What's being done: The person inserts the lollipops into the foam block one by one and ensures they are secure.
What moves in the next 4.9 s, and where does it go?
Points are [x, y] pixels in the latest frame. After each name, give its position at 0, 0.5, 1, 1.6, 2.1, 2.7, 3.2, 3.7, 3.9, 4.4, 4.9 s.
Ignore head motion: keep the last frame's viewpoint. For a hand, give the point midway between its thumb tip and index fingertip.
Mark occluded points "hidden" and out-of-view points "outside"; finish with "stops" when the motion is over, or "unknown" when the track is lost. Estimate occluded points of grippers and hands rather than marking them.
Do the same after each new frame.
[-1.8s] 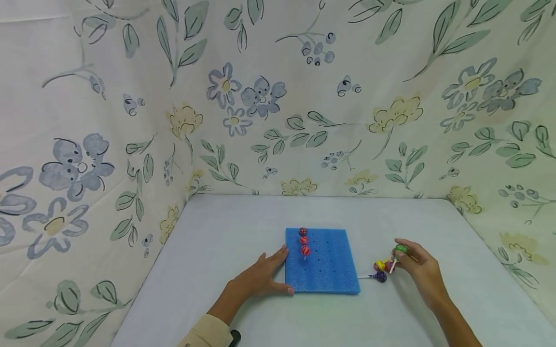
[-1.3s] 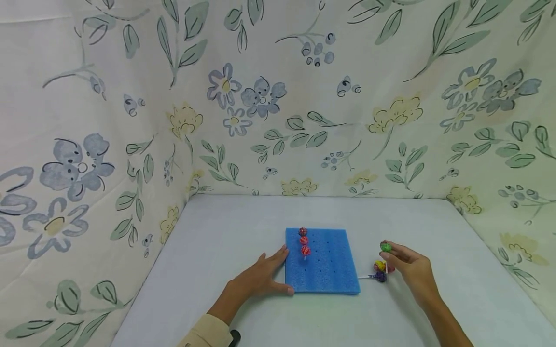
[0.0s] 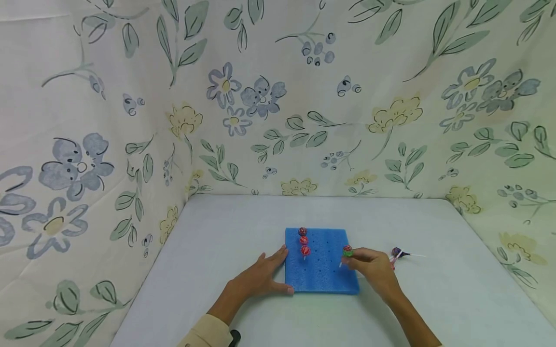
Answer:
green-wrapped lollipop: [347, 253] [331, 254] [318, 257] [308, 259] [306, 262] stops
right hand: [344, 260] [329, 261] [314, 264] [306, 266] [303, 269] [308, 268] [337, 260] [371, 255] [383, 254] [403, 253] [409, 252]

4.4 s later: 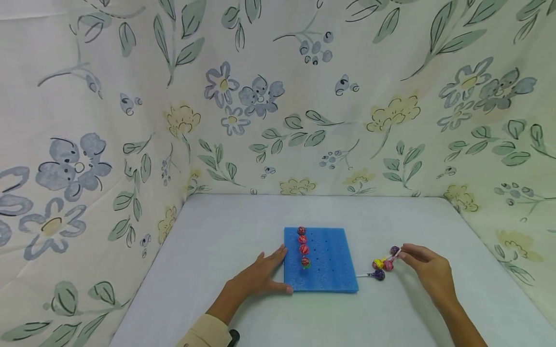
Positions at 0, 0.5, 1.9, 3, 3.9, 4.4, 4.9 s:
purple-wrapped lollipop: [395, 251] [395, 251] [399, 252] [391, 235] [351, 230] [330, 230] [320, 228]
right hand: [402, 251] [407, 250] [409, 259] [390, 243] [349, 237] [330, 236] [317, 235]

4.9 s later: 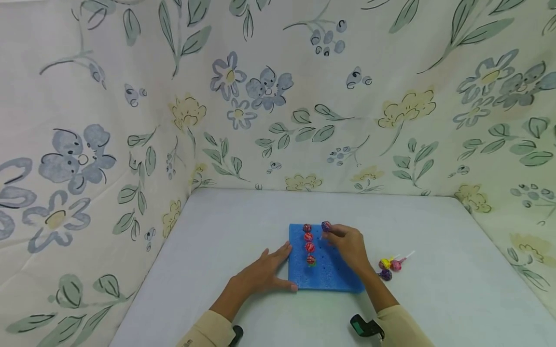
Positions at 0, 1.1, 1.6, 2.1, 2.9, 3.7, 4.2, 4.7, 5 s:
right hand: [324, 233] [319, 234] [322, 235] [343, 236] [381, 243] [399, 254] [406, 262] [406, 267] [406, 268]

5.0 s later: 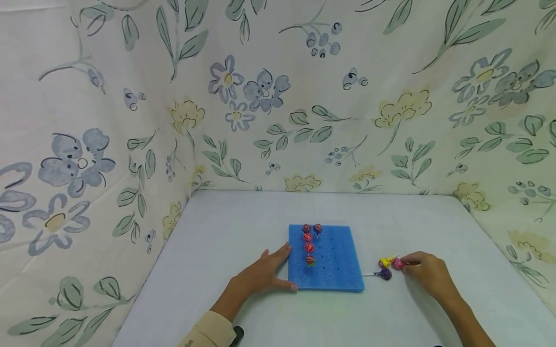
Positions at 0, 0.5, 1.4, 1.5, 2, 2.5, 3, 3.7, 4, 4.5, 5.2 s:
pink-wrapped lollipop: [398, 264] [397, 262] [387, 244] [382, 242] [361, 238] [343, 237] [328, 236] [322, 238] stops
right hand: [405, 267] [405, 267] [385, 251] [380, 249] [360, 244] [341, 242] [327, 241] [321, 244] [321, 245] [322, 246] [345, 247]

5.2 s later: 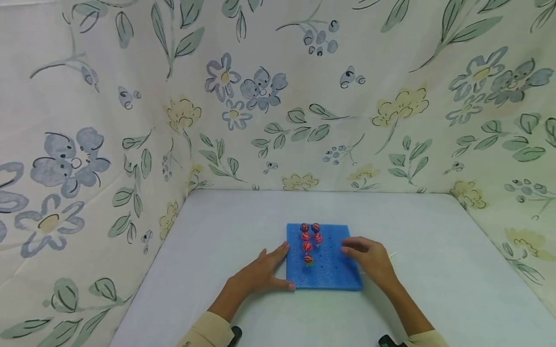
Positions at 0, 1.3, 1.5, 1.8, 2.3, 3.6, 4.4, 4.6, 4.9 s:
purple-wrapped lollipop: [382, 272] [382, 272] [382, 272] [382, 273] [383, 272] [386, 248] [366, 245] [358, 245] [348, 245]
right hand: [343, 246] [384, 263] [385, 266] [384, 270] [385, 274] [381, 247] [362, 252] [355, 252] [345, 251]

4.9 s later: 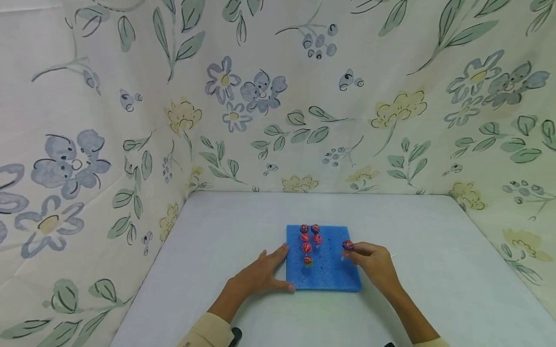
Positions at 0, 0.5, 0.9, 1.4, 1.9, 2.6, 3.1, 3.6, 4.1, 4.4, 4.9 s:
purple-wrapped lollipop: [347, 246] [336, 246] [328, 245] [324, 245] [321, 249] stops
right hand: [344, 252] [331, 251] [325, 250] [323, 252] [320, 256] [327, 256] [351, 254] [374, 252] [383, 256] [386, 263] [389, 266]

